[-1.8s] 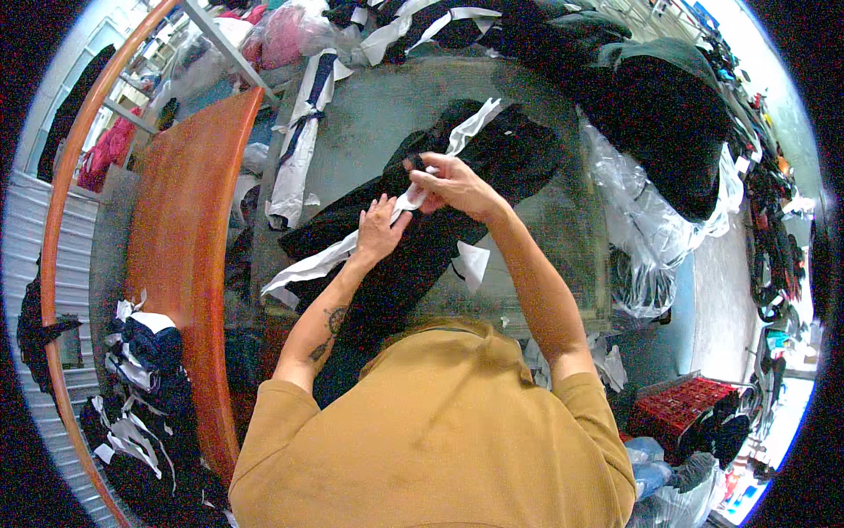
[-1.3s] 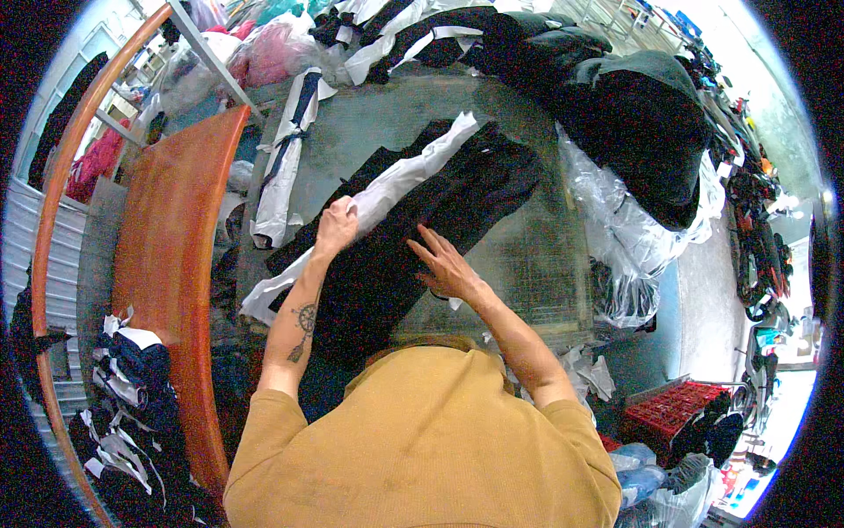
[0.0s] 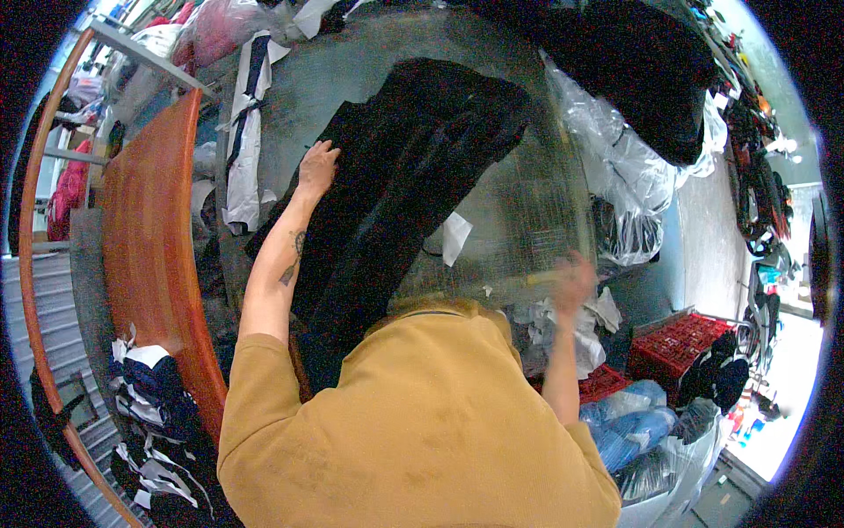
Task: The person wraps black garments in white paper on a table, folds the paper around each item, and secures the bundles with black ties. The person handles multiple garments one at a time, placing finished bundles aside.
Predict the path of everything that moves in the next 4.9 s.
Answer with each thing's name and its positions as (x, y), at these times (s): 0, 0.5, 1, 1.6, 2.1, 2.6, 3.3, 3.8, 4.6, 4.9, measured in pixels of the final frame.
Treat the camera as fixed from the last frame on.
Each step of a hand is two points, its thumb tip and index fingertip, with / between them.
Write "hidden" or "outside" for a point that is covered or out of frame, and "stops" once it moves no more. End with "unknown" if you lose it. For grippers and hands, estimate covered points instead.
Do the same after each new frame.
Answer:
black fabric tie: (311, 147) (322, 137) (406, 198) (420, 209) (438, 207) (430, 212) (426, 204) (435, 213) (419, 216) (411, 206)
small white paper tag: (454, 238) (454, 238) (437, 225) (437, 221) (411, 179) (416, 184) (432, 209) (452, 211) (440, 194) (424, 178)
left hand: (333, 162)/(337, 150) (317, 141)/(325, 142) (389, 201)/(391, 202) (423, 222)/(417, 201) (431, 205)/(427, 205) (435, 214)/(424, 207) (424, 219)/(424, 218) (422, 222)/(418, 220) (419, 216)/(417, 209) (410, 196)/(397, 191)
right hand: (557, 265)/(572, 254) (450, 243)/(448, 236) (420, 191)/(418, 185) (414, 198)/(412, 196) (446, 204)/(446, 190) (437, 216)/(438, 211) (436, 199)/(441, 202) (463, 199)/(461, 198) (426, 229)/(425, 223) (421, 224)/(429, 219)

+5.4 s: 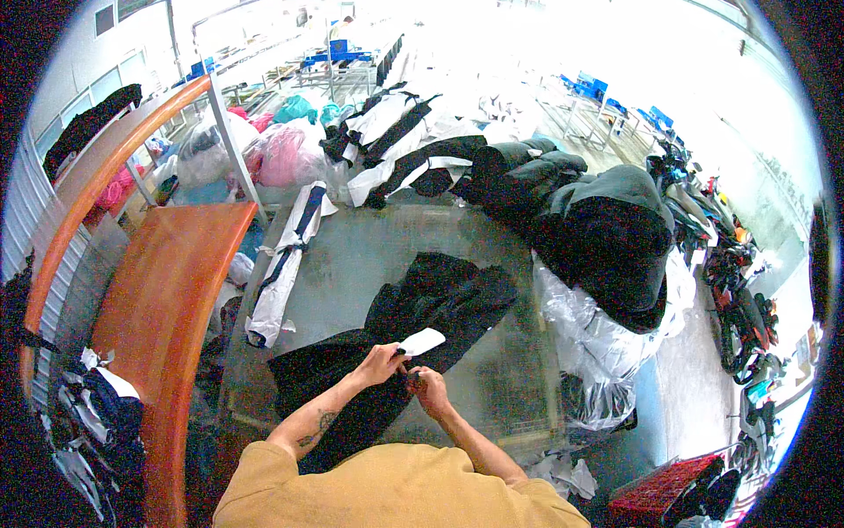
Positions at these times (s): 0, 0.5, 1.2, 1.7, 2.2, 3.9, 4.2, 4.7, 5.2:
black fabric tie: (405, 367) (403, 374) (386, 355) (398, 358) (404, 368) stops
small white paper tag: (421, 343) (421, 349) (407, 338) (404, 341) (417, 349) (437, 380) stops
left hand: (408, 354)/(406, 353) (405, 369)/(400, 369) (387, 365)/(388, 362) (399, 358)/(400, 361) (400, 363)/(401, 367) (399, 378)/(398, 379) (403, 376)/(403, 374) (403, 374)/(402, 371) (401, 376)/(393, 367)
right hand: (416, 375)/(408, 375) (404, 384)/(411, 382) (388, 358)/(389, 361) (402, 366)/(407, 348) (423, 392)/(422, 381) (403, 386)/(404, 381) (410, 390)/(414, 384) (407, 382)/(411, 377) (409, 380)/(412, 373)

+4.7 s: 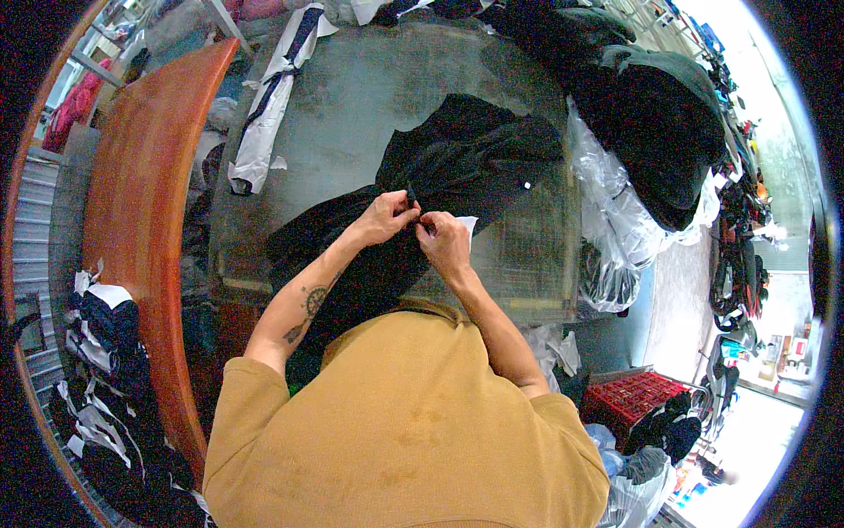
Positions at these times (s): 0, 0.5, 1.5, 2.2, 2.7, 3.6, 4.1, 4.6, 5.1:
small white paper tag: (467, 227) (467, 227) (467, 227) (467, 227) (467, 227) (467, 227) (467, 227) (467, 227) (470, 256)
left hand: (415, 215)/(413, 211) (414, 218)/(403, 206) (416, 229)/(412, 222) (408, 227)/(405, 218) (335, 205)/(317, 193) (367, 312)/(349, 276) (249, 292)/(236, 287) (307, 286)/(281, 273) (296, 310)/(306, 306)
right hand: (420, 225)/(425, 219) (422, 222)/(426, 214) (417, 218)/(418, 221) (425, 227)/(432, 228) (475, 243)/(476, 241) (505, 185)/(490, 184) (502, 189)/(515, 196) (508, 218)/(512, 205) (521, 179)/(495, 169)

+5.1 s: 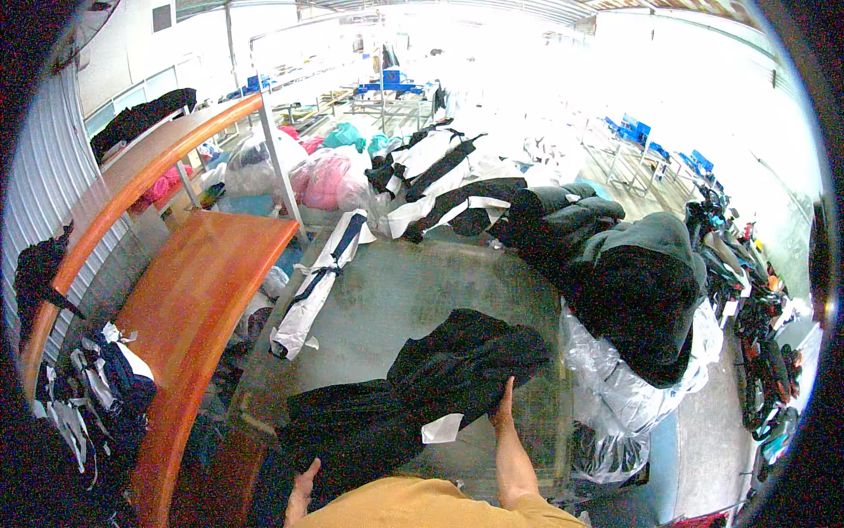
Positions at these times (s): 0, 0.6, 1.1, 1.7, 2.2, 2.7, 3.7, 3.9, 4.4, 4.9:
stack of black garment pieces: (406, 399) (405, 397) (399, 413) (401, 413) (401, 423) (399, 427) stops
small white paper tag: (442, 429) (440, 433) (414, 461) (417, 462) (405, 471) stops
left hand: (300, 458)/(310, 461) (311, 455)/(314, 461) (280, 431)/(287, 439) (285, 430)/(290, 438) (281, 423)/(289, 431) (278, 416)/(287, 424) (279, 421)/(289, 429) stops
right hand: (513, 376)/(493, 371) (519, 365)/(507, 362) (530, 426)/(515, 426) (551, 402)/(533, 398) (555, 444)/(539, 433) (552, 461)/(536, 446) stops

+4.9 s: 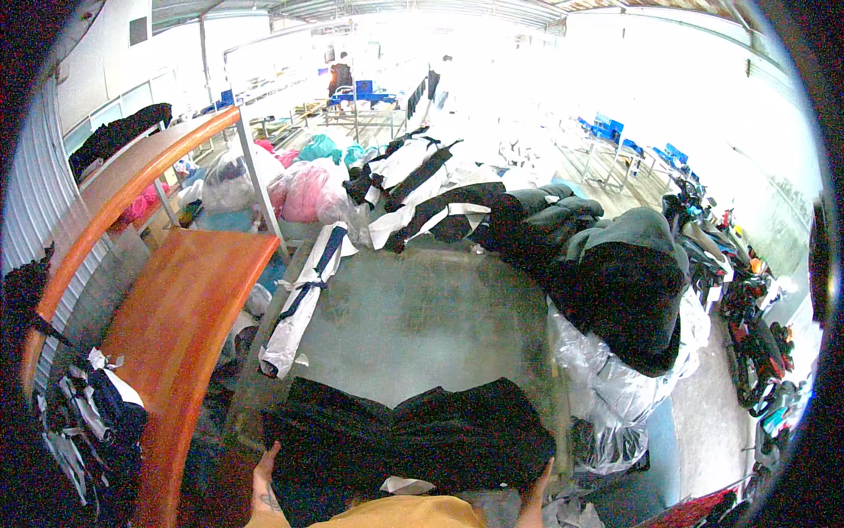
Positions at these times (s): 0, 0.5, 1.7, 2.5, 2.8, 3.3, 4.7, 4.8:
left hand: (277, 442)/(288, 447) (278, 442)/(289, 447) (279, 443)/(287, 450) (256, 459)/(252, 455) (279, 475)/(271, 469) (296, 458)/(288, 451) (348, 492)/(344, 488) (349, 490)/(346, 486)
right hand: (554, 459)/(538, 446) (555, 463)/(540, 449) (554, 459)/(538, 449) (433, 126)/(413, 127) (400, 133)/(379, 137) (329, 311)/(310, 307) outside outside

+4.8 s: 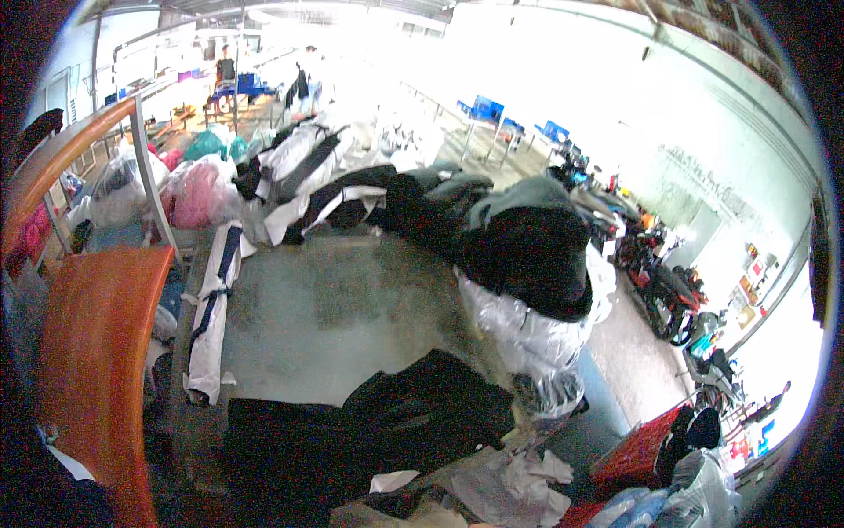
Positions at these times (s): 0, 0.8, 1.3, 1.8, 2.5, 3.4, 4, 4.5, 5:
stack of black garment pieces: (359, 436) (359, 436) (359, 436) (359, 436) (359, 436) (359, 436) (371, 440) (380, 442) (379, 434)
small white paper tag: (393, 482) (393, 482) (393, 482) (393, 482) (393, 482) (393, 482) (406, 482) (407, 479) (412, 468)
left hand: (336, 502)/(330, 500) outside outside outside (377, 519)/(372, 518) (192, 482)/(194, 482) (253, 464)/(248, 461) (239, 457)/(237, 458) (241, 464)/(239, 464)
right hand: (455, 519)/(455, 518) outside outside outside/(474, 527) (459, 510)/(462, 514) (446, 469)/(424, 478) (466, 461)/(444, 456) (496, 452)/(472, 445) (498, 416)/(494, 413)

